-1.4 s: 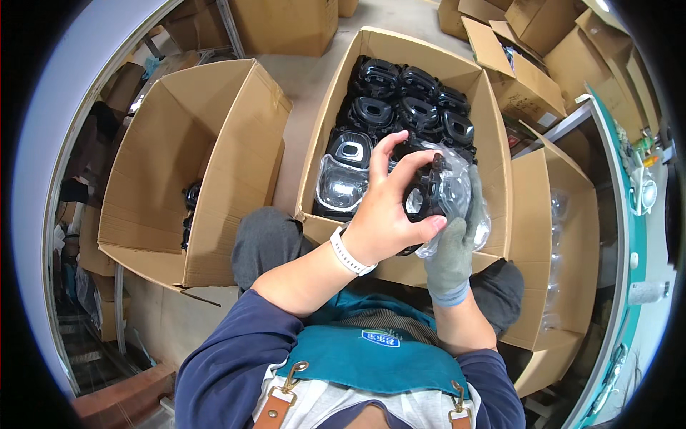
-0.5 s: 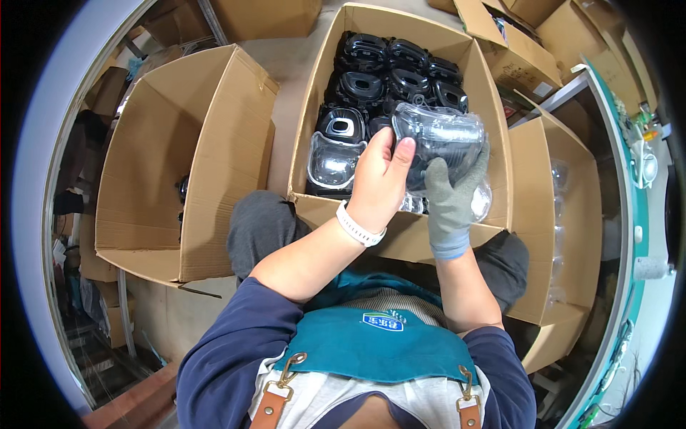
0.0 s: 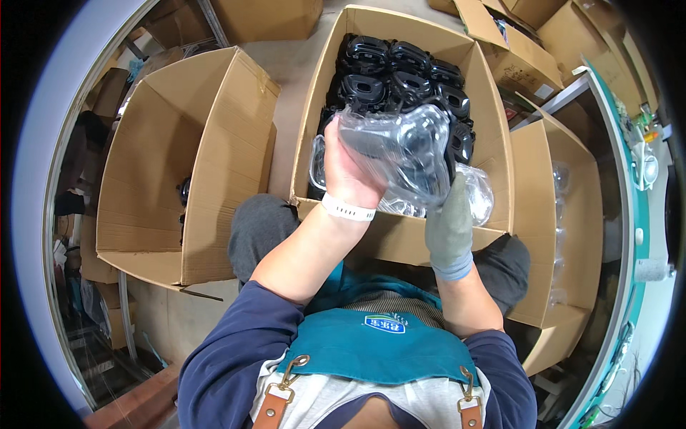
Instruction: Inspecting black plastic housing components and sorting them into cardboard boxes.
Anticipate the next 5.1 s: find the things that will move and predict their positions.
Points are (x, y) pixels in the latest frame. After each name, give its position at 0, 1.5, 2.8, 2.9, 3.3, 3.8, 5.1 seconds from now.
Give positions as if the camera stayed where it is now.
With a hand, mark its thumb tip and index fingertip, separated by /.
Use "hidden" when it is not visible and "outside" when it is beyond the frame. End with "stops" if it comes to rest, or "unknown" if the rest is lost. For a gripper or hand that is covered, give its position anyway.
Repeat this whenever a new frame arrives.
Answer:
black plastic housing: (405, 156) (400, 180) (192, 105) (186, 137) hidden hidden hidden
clear plastic visor: (397, 153) (396, 191) (197, 103) (189, 137) hidden hidden hidden
black plastic housing: (413, 88) (413, 88) (413, 88) (413, 88) (413, 88) (407, 86) (518, 165)
clear plastic visor: hidden hidden (392, 186) (389, 185) (391, 184) (431, 148) (511, 167)
left hand: (334, 115)/(370, 108) (329, 119)/(370, 142) (200, 111)/(186, 121) (189, 139)/(180, 143) (313, 103)/(307, 94) (395, 79)/(385, 90) (488, 156)/(475, 123)
right hand: (437, 196)/(450, 167) (467, 199)/(451, 187) (394, 157)/(419, 131) (385, 191)/(395, 149) (404, 209)/(385, 154) (424, 183)/(426, 132) (505, 172)/(496, 139)

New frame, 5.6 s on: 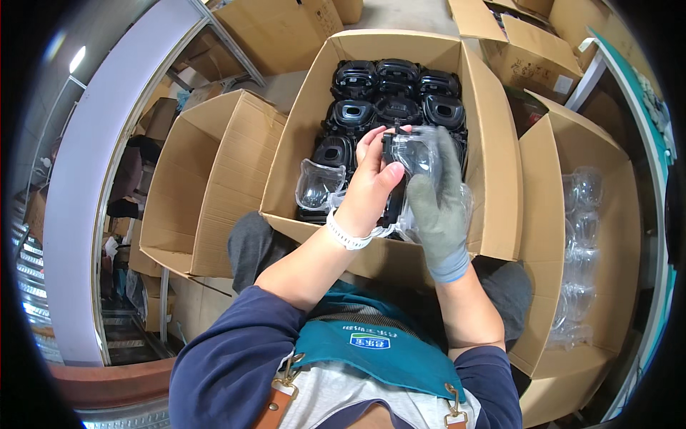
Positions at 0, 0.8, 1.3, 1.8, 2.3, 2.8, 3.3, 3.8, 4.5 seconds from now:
black plastic housing: (401, 172) (420, 166) (403, 145) (396, 148) (405, 178) (394, 175) (387, 183) (370, 184) (258, 206)
clear plastic visor: (422, 172) (427, 164) (394, 142) (387, 148) (401, 192) (391, 192) (384, 198) (373, 199) (291, 216)
left hand: (403, 166)/(398, 127) (405, 156)/(403, 123) (335, 123)/(368, 112) (310, 124)/(348, 107) (328, 158)/(369, 142) (317, 154)/(364, 144) (315, 161)/(365, 151) (303, 172)/(348, 158) (251, 180)/(295, 174)
right hand: (427, 174)/(447, 134) (450, 161)/(441, 135) (455, 174)/(477, 159) (431, 176)/(425, 178) (448, 190)/(444, 173) (452, 196)/(445, 176) (456, 194)/(437, 188) (382, 232)/(421, 193) (318, 254)/(342, 229)

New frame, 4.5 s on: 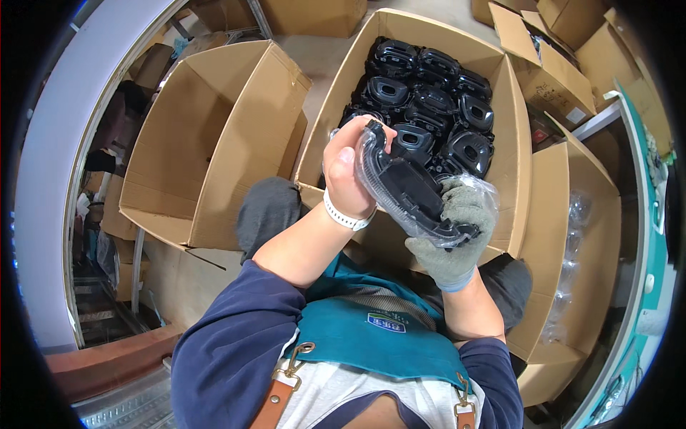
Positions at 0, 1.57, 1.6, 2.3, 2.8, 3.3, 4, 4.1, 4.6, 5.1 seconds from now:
black plastic housing: (409, 191) (369, 161) (370, 164) (356, 173) (364, 173) (476, 179) (341, 137) (247, 109) (206, 179) hidden
clear plastic visor: (401, 202) (359, 163) (360, 167) (349, 185) (357, 184) (480, 189) (349, 142) (254, 108) (208, 181) hidden
left hand: (343, 148)/(379, 150) (339, 121)/(362, 124) (339, 124)/(363, 125) (297, 136)/(335, 142) (301, 135)/(338, 143) (417, 197)/(399, 143) (305, 180)/(287, 161) (248, 146)/(229, 133) (216, 151)/(208, 156) (347, 170)/(349, 144)
right hand: (395, 241)/(439, 220) (357, 209)/(386, 185) (359, 208)/(388, 186) (420, 195)/(397, 191) (358, 217)/(404, 178) (514, 163)/(486, 157) (387, 207)/(392, 169) (386, 208)/(394, 174) (346, 191)/(351, 180) (357, 154)/(360, 160)

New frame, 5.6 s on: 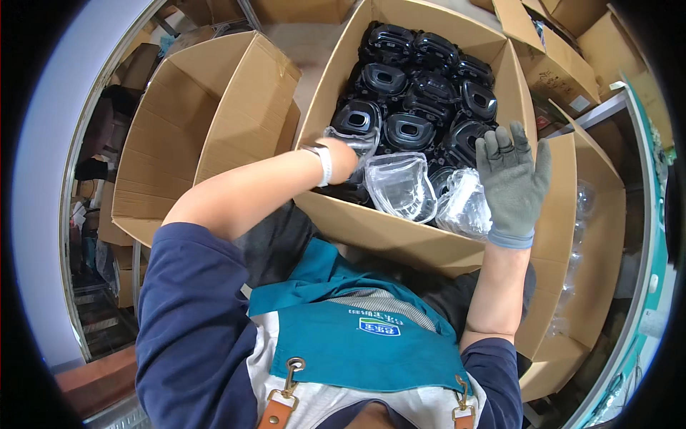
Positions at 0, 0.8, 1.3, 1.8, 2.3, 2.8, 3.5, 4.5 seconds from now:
black plastic housing: (431, 92) (431, 92) (431, 113) (466, 151) (455, 166) (466, 180) (467, 182) (437, 163)
clear plastic visor: (354, 145) (570, 190) (562, 188) (519, 196) (489, 204) (510, 202) (515, 201) (450, 170)
left hand: (342, 173)/(337, 168) (417, 102)/(420, 83) (430, 80)/(428, 81) (471, 182)/(482, 111) (449, 199)/(478, 138) (475, 183)/(485, 144) (487, 190)/(473, 143) (353, 106)/(398, 96)
right hand: (543, 146)/(520, 130) (589, 200)/(551, 153) (562, 177)/(549, 145) (521, 179)/(499, 149) (504, 183)/(469, 153) (476, 198)/(509, 159) (509, 190)/(503, 146) (479, 192)/(486, 174)

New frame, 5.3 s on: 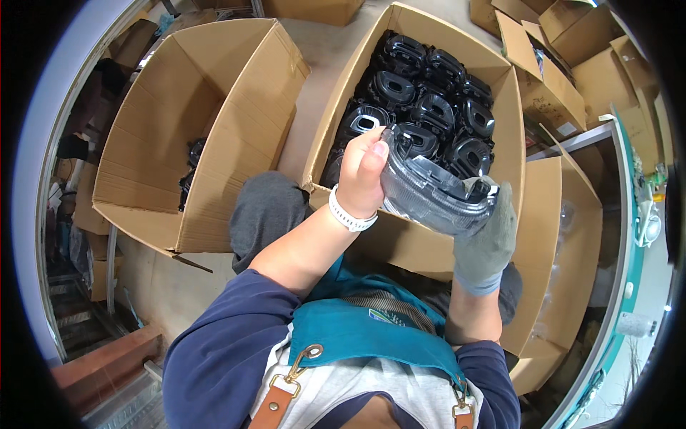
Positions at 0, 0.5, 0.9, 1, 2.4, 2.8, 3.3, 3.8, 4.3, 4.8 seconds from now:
black plastic housing: (437, 184) (432, 189) (425, 199) (424, 201) hidden hidden hidden hidden hidden hidden
clear plastic visor: (433, 195) (426, 201) (417, 208) (416, 210) hidden hidden hidden hidden hidden hidden
black plastic housing: (469, 156) (469, 156) (469, 156) (469, 156) hidden hidden (463, 159) (502, 167) (454, 175) (440, 166)
clear plastic visor: hidden hidden hidden hidden (449, 187) (511, 179) (536, 233) (480, 225) (473, 177) (453, 164)
left hand: (383, 139)/(400, 156) (382, 143)/(403, 155) (372, 147)/(404, 143) (374, 152)/(405, 155) (424, 164)/(444, 155) (492, 133)/(501, 172) (459, 160)/(446, 138) (482, 183)/(492, 169) (465, 204)/(460, 144) (445, 171)/(447, 124)
right hand: (497, 199)/(478, 188) (460, 210)/(468, 197) (397, 227)/(470, 197) (392, 223)/(462, 202) (511, 168)/(483, 143) (495, 194)/(521, 159) (564, 245)/(547, 204) (511, 221)/(482, 202) (478, 196)/(488, 154) (454, 183)/(471, 144)

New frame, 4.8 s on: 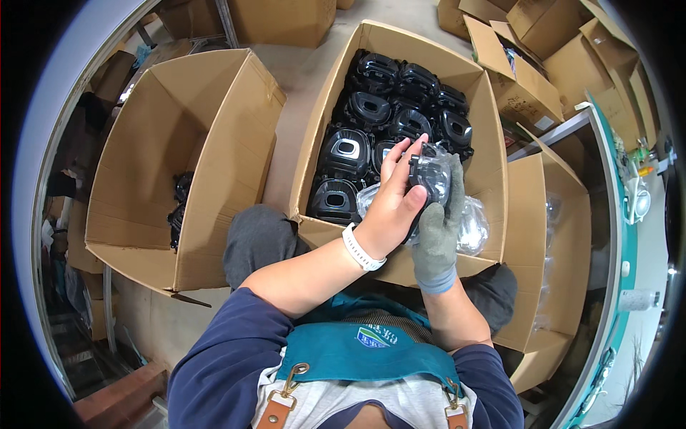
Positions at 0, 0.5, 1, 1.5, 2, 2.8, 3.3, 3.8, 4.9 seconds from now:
black plastic housing: (422, 184) (418, 193) (446, 171) (406, 165) (411, 184) (417, 204) (180, 116) hidden hidden
clear plastic visor: (434, 182) (430, 189) (447, 164) (393, 161) (404, 196) (412, 213) (185, 114) hidden hidden
clear plastic visor: (370, 202) (370, 202) (370, 202) (370, 202) (370, 202) (378, 204) (383, 206) (374, 206) (516, 219)
left hand: (426, 192)/(425, 143) (432, 191)/(425, 143) (394, 168)/(409, 163) (350, 132)/(383, 124) (339, 135)/(365, 137) (366, 191)/(381, 149) (190, 121)/(174, 127) (320, 147)/(310, 134) (441, 138)/(434, 132)
right hand: (436, 202)/(450, 159) (449, 187)/(443, 151) (442, 180)/(494, 159) (427, 201)/(426, 194) (452, 191)/(453, 175) (379, 226)/(464, 188) (376, 212)/(393, 183) (382, 183)/(387, 176) (539, 223)/(506, 194)

